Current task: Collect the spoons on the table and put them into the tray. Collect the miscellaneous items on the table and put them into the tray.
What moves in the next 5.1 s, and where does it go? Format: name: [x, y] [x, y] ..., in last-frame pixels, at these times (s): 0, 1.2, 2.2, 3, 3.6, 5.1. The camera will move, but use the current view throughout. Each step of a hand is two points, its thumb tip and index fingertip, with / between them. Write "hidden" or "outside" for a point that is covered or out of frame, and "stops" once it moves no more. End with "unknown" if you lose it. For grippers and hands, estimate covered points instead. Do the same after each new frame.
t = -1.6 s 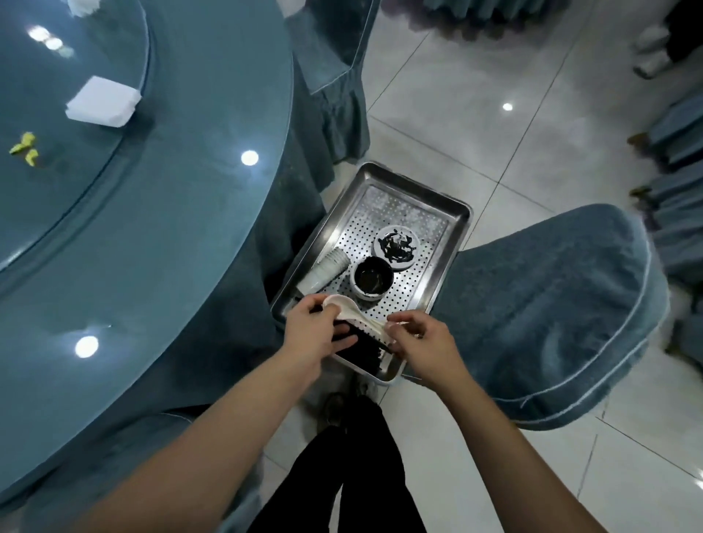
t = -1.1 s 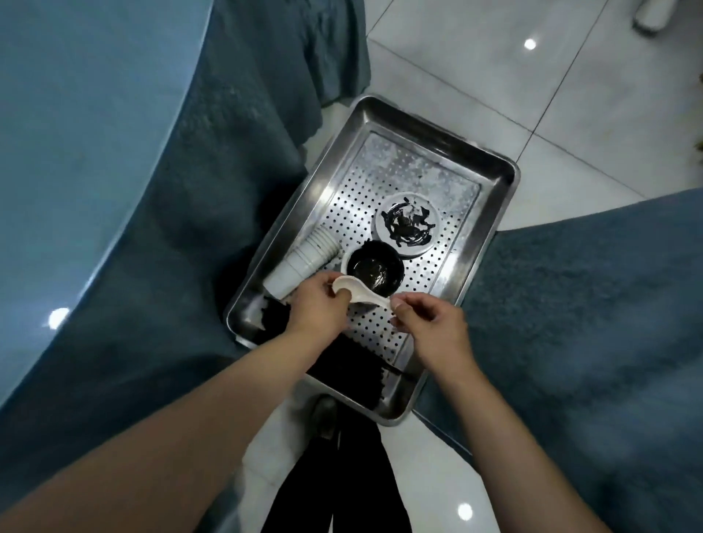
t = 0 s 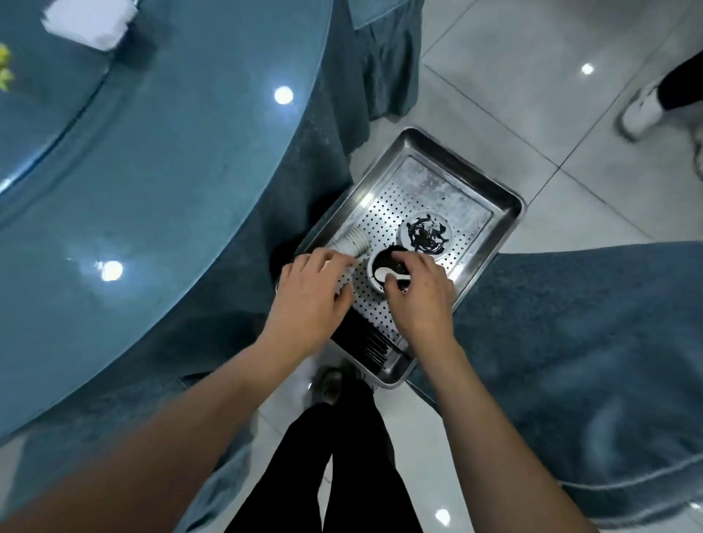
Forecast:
yellow food scrap: [4, 78] [4, 78] [4, 78] outside outside outside
yellow food scrap: [3, 53] [3, 53] [3, 53] [3, 53] [12, 66] outside
left hand: [347, 286]/[350, 263] outside outside outside outside outside
right hand: [389, 276]/[395, 254] [37, 162]/[34, 143] [16, 83]/[2, 77] outside outside outside

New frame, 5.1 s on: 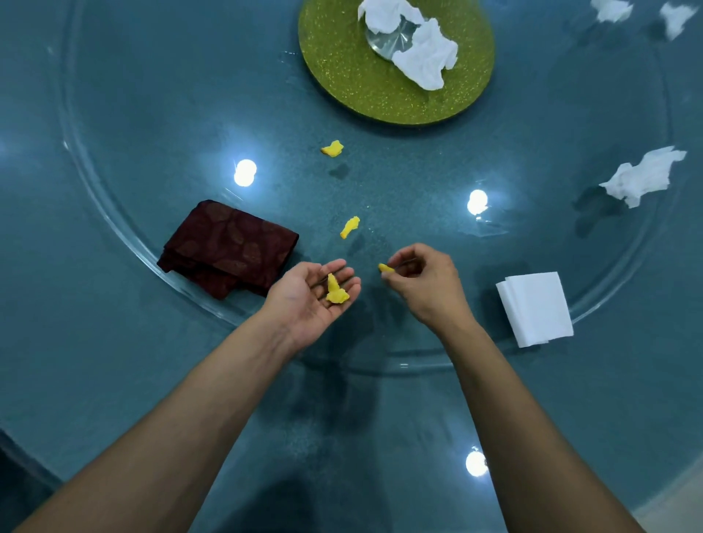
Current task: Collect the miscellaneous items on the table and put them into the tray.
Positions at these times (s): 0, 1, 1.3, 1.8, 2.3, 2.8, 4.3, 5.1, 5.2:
yellow food scrap: [338, 296] [329, 267] [318, 284] [321, 329] [359, 370] [440, 491] hidden hidden hidden
yellow food scrap: [386, 268] [314, 258] [305, 272] [309, 314] [348, 354] hidden hidden hidden hidden
yellow food scrap: [350, 226] [321, 247] [314, 260] [321, 301] [360, 338] [439, 443] hidden hidden hidden
yellow food scrap: [333, 148] [333, 148] [333, 148] [354, 233] [381, 339] [456, 466] hidden hidden hidden
left hand: [324, 271]/[348, 269] [313, 240]/[334, 236] [308, 253]/[332, 251] [316, 293]/[339, 295] [358, 334]/[380, 339] [452, 450]/[474, 466] outside outside outside/[446, 521]
right hand: [383, 272]/[391, 267] [320, 209]/[329, 205] [330, 162]/[321, 141] [357, 205]/[360, 201] [387, 329]/[382, 324] [506, 493]/[506, 472] outside outside outside

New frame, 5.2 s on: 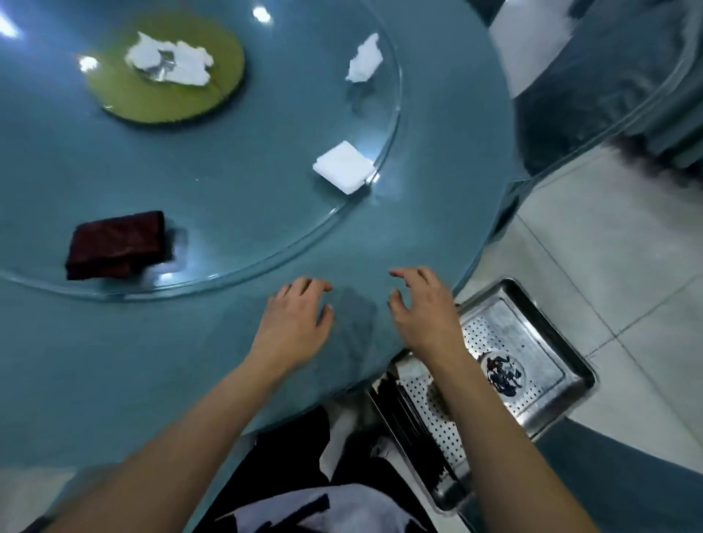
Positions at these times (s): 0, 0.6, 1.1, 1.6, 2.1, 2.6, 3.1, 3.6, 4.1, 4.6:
dark red folded rag: [118, 245] [118, 245] [116, 240] [134, 187] [144, 205] [86, 188] stops
folded white napkin: [344, 167] [344, 167] [344, 167] [344, 167] [340, 164] [321, 177] [290, 210] [307, 226] [450, 291] [494, 333]
left hand: [326, 306]/[325, 292] [238, 278]/[232, 248] [153, 267]/[121, 238] [161, 205]/[146, 197] [183, 251]/[159, 225] [248, 241]/[241, 217] [277, 247]/[274, 238] [273, 279]/[268, 254] [401, 323]/[400, 305] [432, 339]/[439, 314]
right hand: [394, 293]/[393, 273] [319, 220]/[319, 202] [274, 213]/[270, 196] [264, 206]/[259, 188] [333, 186]/[336, 164] [330, 205]/[326, 193] [301, 219]/[319, 209] [323, 239]/[329, 236] [458, 304]/[465, 300] [497, 343]/[502, 343]

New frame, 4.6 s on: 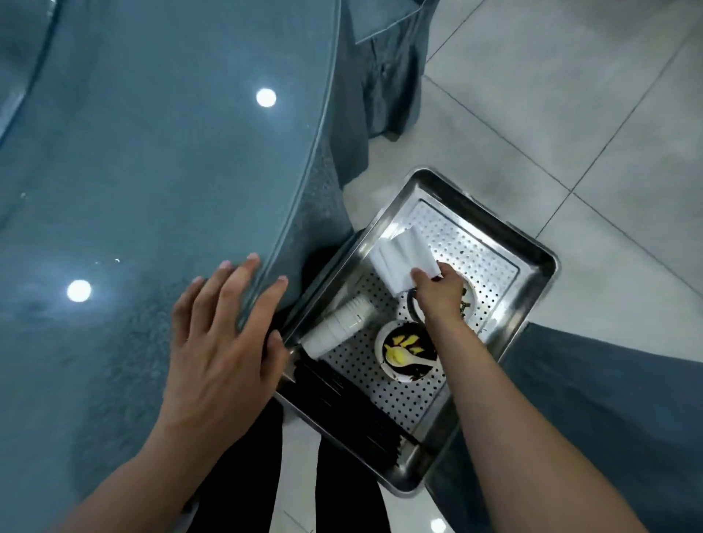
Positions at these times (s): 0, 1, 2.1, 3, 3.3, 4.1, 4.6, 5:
folded white napkin: [404, 260] [387, 271] stops
small crumpled white tissue: outside outside outside outside outside outside [145, 258] [444, 463]
left hand: [267, 332]/[270, 283] outside outside outside outside outside outside outside
right hand: [415, 271]/[423, 267] [72, 210]/[80, 180] outside outside outside outside outside outside

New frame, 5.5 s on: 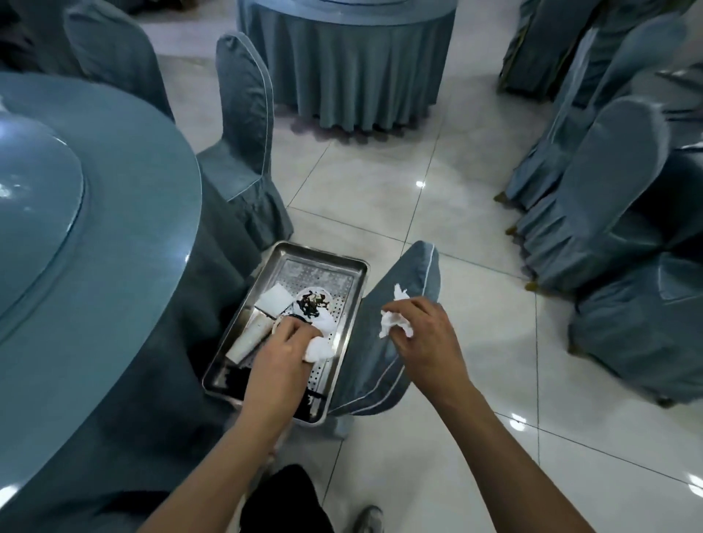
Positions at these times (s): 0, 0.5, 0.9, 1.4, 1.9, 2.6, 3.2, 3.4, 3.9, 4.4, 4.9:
long crumpled white tissue: [395, 323] [470, 245] [451, 188] [415, 145] [356, 168] [312, 255] [307, 235] [302, 218] stops
small crumpled white tissue: [400, 295] [474, 220] [452, 163] [412, 121] [347, 149] [301, 243] [296, 218] hidden hidden hidden hidden
bunch of crumpled white tissues: [321, 337] [393, 274] [389, 232] [376, 216] [353, 245] [333, 293] [334, 272] [339, 275] stops
left hand: [313, 367]/[321, 341] [401, 288]/[399, 268] [399, 238]/[398, 220] [395, 204]/[387, 195] [376, 224]/[359, 217] [339, 271]/[324, 275] [329, 244]/[316, 249] [313, 210]/[300, 214] [249, 138]/[235, 136] [164, 110]/[149, 105] [86, 102]/[69, 99]
right hand: [391, 330]/[385, 311] [465, 254]/[457, 243] [448, 200]/[441, 197] [411, 158]/[408, 155] [357, 177]/[347, 179] [313, 257]/[304, 263] [306, 233]/[293, 240] [296, 199]/[284, 203] [229, 125]/[215, 125] [152, 90]/[138, 90] [64, 82]/[53, 83]

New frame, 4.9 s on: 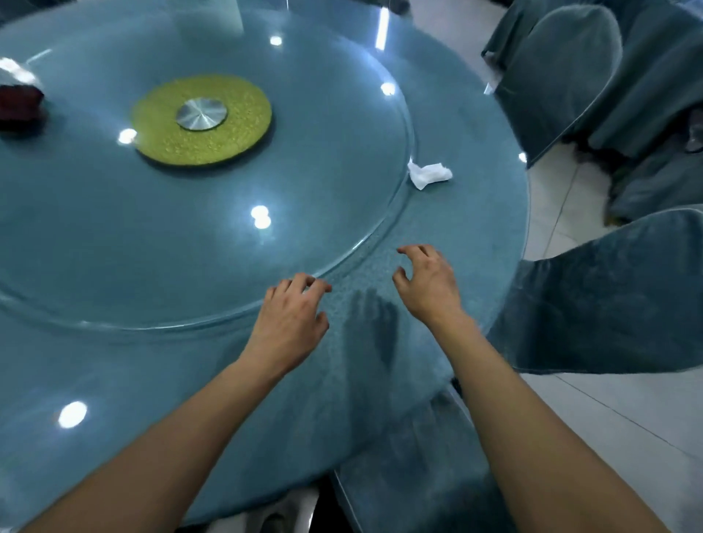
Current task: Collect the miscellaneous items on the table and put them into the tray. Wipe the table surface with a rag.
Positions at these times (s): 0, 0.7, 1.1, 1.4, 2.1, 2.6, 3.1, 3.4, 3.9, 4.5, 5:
crumpled white tissue piece: [428, 174] [433, 171] [419, 214] [374, 267] [83, 526] outside outside outside hidden hidden hidden
left hand: [319, 318]/[324, 292] [324, 298]/[330, 267] [326, 294]/[328, 266] [300, 330]/[299, 299] outside outside outside outside unknown
right hand: [400, 269]/[402, 251] [407, 197]/[414, 179] [407, 230]/[405, 223] [374, 287]/[364, 280] outside outside outside outside unknown

